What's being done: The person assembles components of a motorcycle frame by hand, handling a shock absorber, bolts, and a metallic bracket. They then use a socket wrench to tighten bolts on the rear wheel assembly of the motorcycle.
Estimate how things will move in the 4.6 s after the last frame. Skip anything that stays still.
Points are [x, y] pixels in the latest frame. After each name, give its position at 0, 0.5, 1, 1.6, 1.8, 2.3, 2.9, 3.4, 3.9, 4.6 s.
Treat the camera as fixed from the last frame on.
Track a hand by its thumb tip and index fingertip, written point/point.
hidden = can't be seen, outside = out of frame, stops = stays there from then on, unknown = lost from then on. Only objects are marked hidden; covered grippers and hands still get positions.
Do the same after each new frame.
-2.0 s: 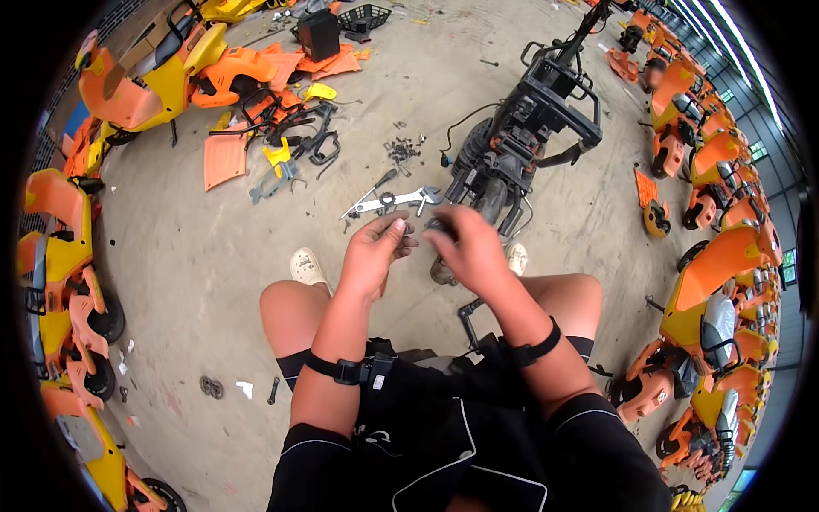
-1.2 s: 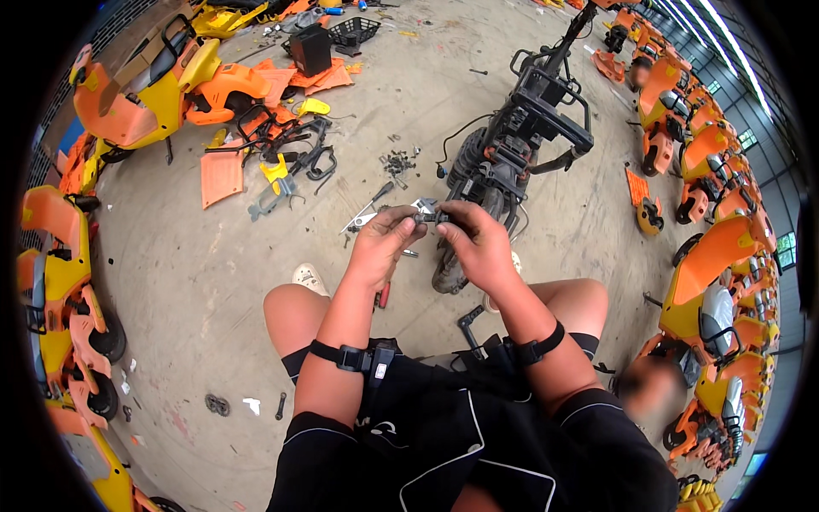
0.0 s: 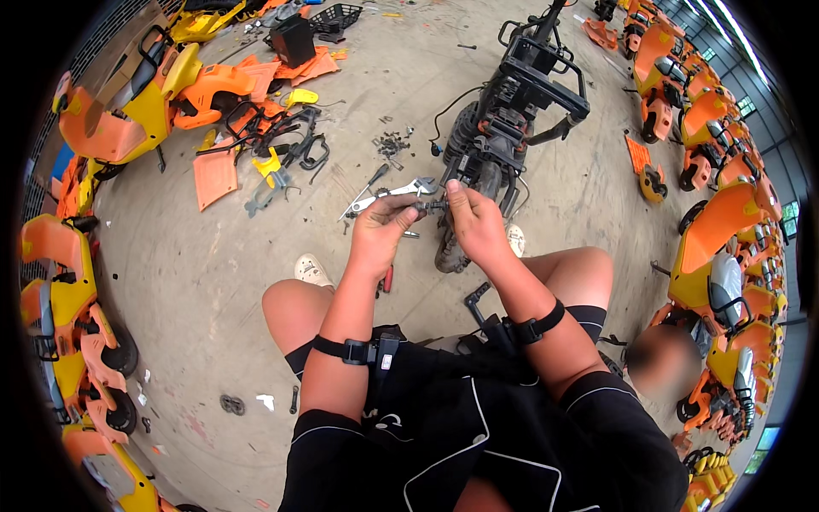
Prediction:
dark bolt with washer and nut: [430, 206] [434, 216] [440, 226] [428, 225] [432, 227] [437, 226] [441, 223] [438, 224] stops
left hand: [415, 212]/[415, 200] [420, 222]/[418, 208] [428, 229]/[427, 216] [416, 227]/[416, 215] stops
right hand: [447, 189]/[450, 207] [451, 212]/[453, 225] [455, 225]/[453, 234] [446, 224]/[439, 233] [449, 225]/[443, 232] [456, 225]/[447, 229] [459, 228]/[454, 232] [458, 226]/[450, 242] [456, 224]/[444, 248] [452, 230]/[447, 244]

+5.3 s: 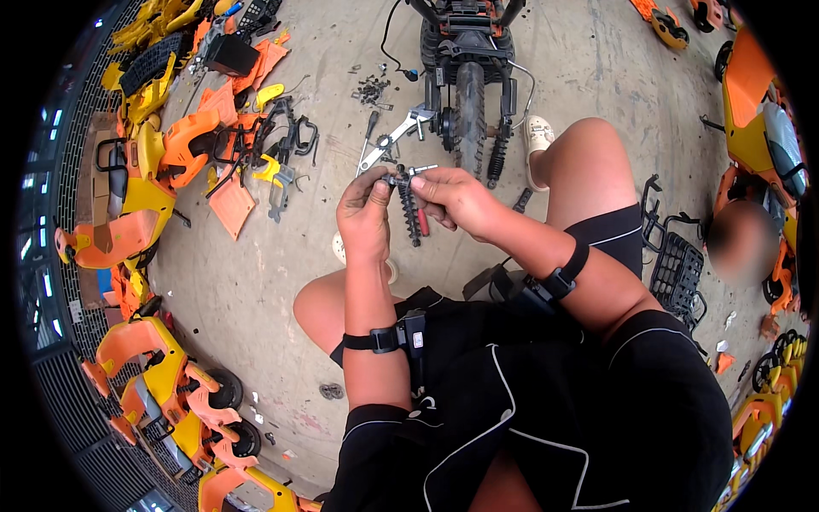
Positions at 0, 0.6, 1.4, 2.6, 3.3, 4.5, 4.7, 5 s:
dark bolt with washer and nut: [398, 179] [396, 186] [387, 193] [327, 206] [336, 217] [346, 246] [332, 242] [321, 234]
left hand: [383, 182]/[382, 168] [369, 192]/[387, 174] [361, 204]/[378, 181] [305, 213]/[318, 196] [313, 221]/[330, 211] [325, 246]/[344, 239] [312, 245]/[330, 236] [302, 238]/[319, 229]
right hand: [416, 178]/[425, 205] [411, 197]/[430, 194] [404, 202]/[413, 189] [368, 208]/[384, 203] [542, 221]/[546, 223] [418, 213]/[423, 218] [422, 197]/[432, 192] [413, 182]/[419, 184]

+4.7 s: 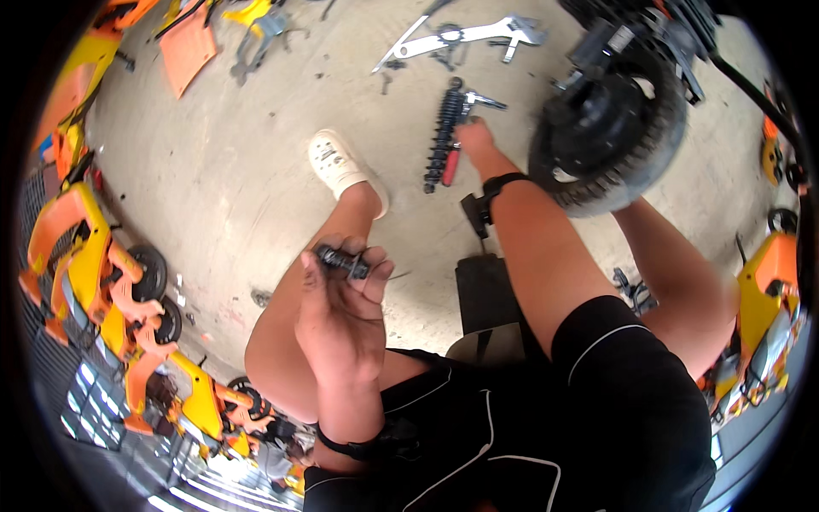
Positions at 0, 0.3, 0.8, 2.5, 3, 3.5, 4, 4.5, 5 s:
dark bolt with washer and nut: [343, 261] [321, 232] [314, 234] [605, 340] [618, 381] [707, 347] [660, 351] [535, 293] [501, 250]
red-handled ratchet socket wrench: [458, 143] [456, 143] [454, 179] [540, 363] [542, 466] [599, 448] [590, 441] [539, 379] [558, 326]
left hand: [301, 261]/[338, 241] [280, 232]/[316, 212] [267, 244]/[302, 210] [623, 362]/[637, 325] [619, 400]/[661, 350] [681, 373]/[712, 317] [631, 381]/[649, 330] [539, 323]/[532, 279] [510, 273]/[505, 236]
right hand: [459, 126]/[471, 123] [456, 101]/[461, 105] [469, 109]/[464, 128] [620, 229]/[577, 196] [587, 260]/[556, 285] [640, 259]/[605, 273] [565, 312]/[552, 324] [483, 285]/[480, 309] [482, 282]/[467, 275]

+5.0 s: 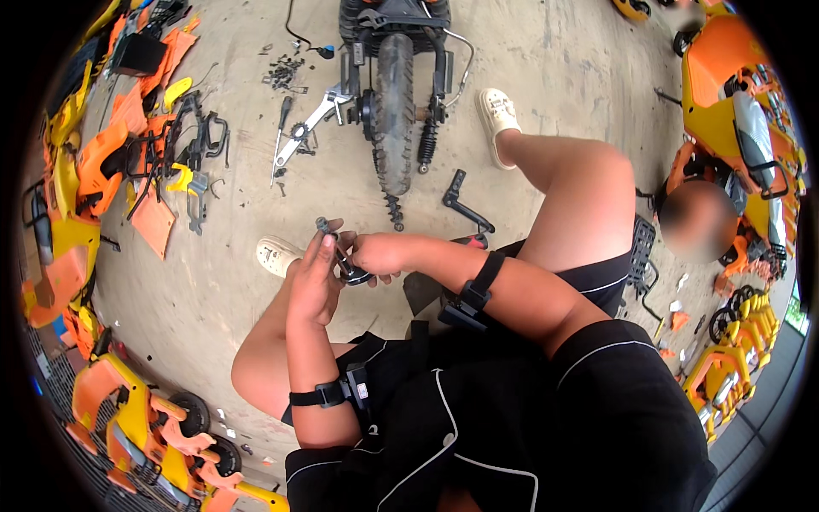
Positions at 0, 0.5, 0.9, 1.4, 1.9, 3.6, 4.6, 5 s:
dark bolt with washer and nut: [326, 230] [343, 232] [351, 221] [324, 232] [266, 240] [257, 188] [252, 186] [253, 193]
red-handled ratchet socket wrench: [416, 259] [364, 280] [371, 263] [353, 262] [310, 247] [303, 210] [289, 204] [288, 212]
left hand: [326, 237]/[338, 224] [346, 242]/[345, 231] [350, 234]/[349, 219] [326, 244]/[321, 233] [272, 250]/[267, 243] [261, 194]/[257, 183] [260, 193]/[256, 177] [263, 198]/[256, 186]
right hand: [352, 265]/[351, 269] [356, 268]/[365, 266] [359, 249]/[362, 253] [352, 238]/[358, 237] [477, 80]/[465, 80] unknown

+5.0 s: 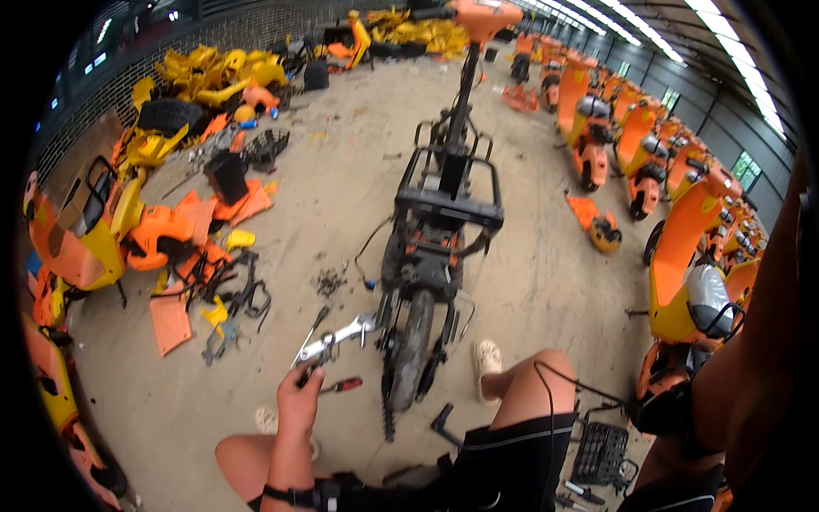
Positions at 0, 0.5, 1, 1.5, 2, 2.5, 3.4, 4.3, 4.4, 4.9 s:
dark bolt with washer and nut: [314, 364] [326, 363] [317, 374] [334, 363] [361, 389] [373, 407] [361, 418] [368, 405] [374, 405] [375, 397]
red-handled ratchet socket wrench: [333, 388] [344, 394] [340, 395] [362, 371] [383, 388] [378, 393] [384, 407] [364, 422] [365, 410] [364, 402]
black-handled adjustable wrench: hidden hidden [460, 274] [452, 300] [412, 395] [400, 402] [388, 423] [407, 415] [410, 415] [408, 403]
left hand: [321, 370]/[315, 361] [328, 371]/[324, 363] [323, 379]/[317, 374] [336, 372]/[329, 362] [362, 397]/[356, 384] [367, 415]/[362, 399] [362, 422]/[352, 406] [373, 415]/[360, 395] [377, 419]/[364, 398] [376, 412]/[357, 387]
right hand: [618, 246]/[638, 179] [472, 316]/[475, 305] [458, 286]/[459, 284] [451, 328]/[451, 313] [413, 390]/[428, 402] [397, 401]/[415, 414] [382, 419]/[397, 442] [394, 394]/[405, 423] [397, 394]/[407, 424] [397, 382]/[405, 414]

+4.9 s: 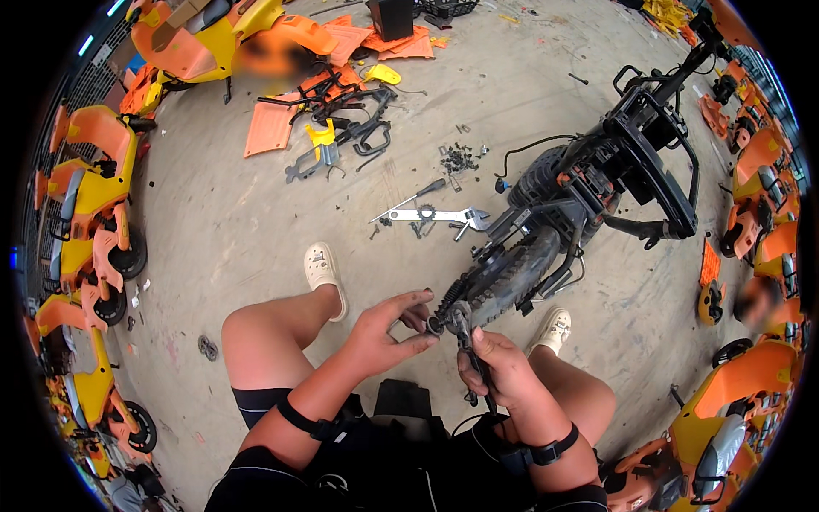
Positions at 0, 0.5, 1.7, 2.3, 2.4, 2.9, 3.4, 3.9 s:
dark bolt with washer and nut: [443, 324] [448, 322] [442, 341] [426, 296] [428, 294] [421, 296] [424, 295] [317, 269]
red-handled ratchet socket wrench: [420, 301] [397, 310] stops
black-handled adjustable wrench: [473, 355] [478, 354] [464, 359] [434, 332] [435, 331] [428, 336] [423, 336] [314, 295]
left hand: [432, 338]/[430, 298] [425, 333]/[440, 310] [441, 367]/[473, 344] [426, 311]/[439, 300] [428, 308]/[438, 300] [426, 318]/[435, 317] [428, 313]/[442, 315] [316, 274]/[339, 282]
right hand: [479, 325]/[461, 362] [474, 333]/[467, 362] [482, 344]/[460, 385] [428, 335]/[423, 349] [428, 332]/[423, 346] [419, 338]/[418, 351] [419, 339]/[409, 343] [405, 336]/[410, 339]

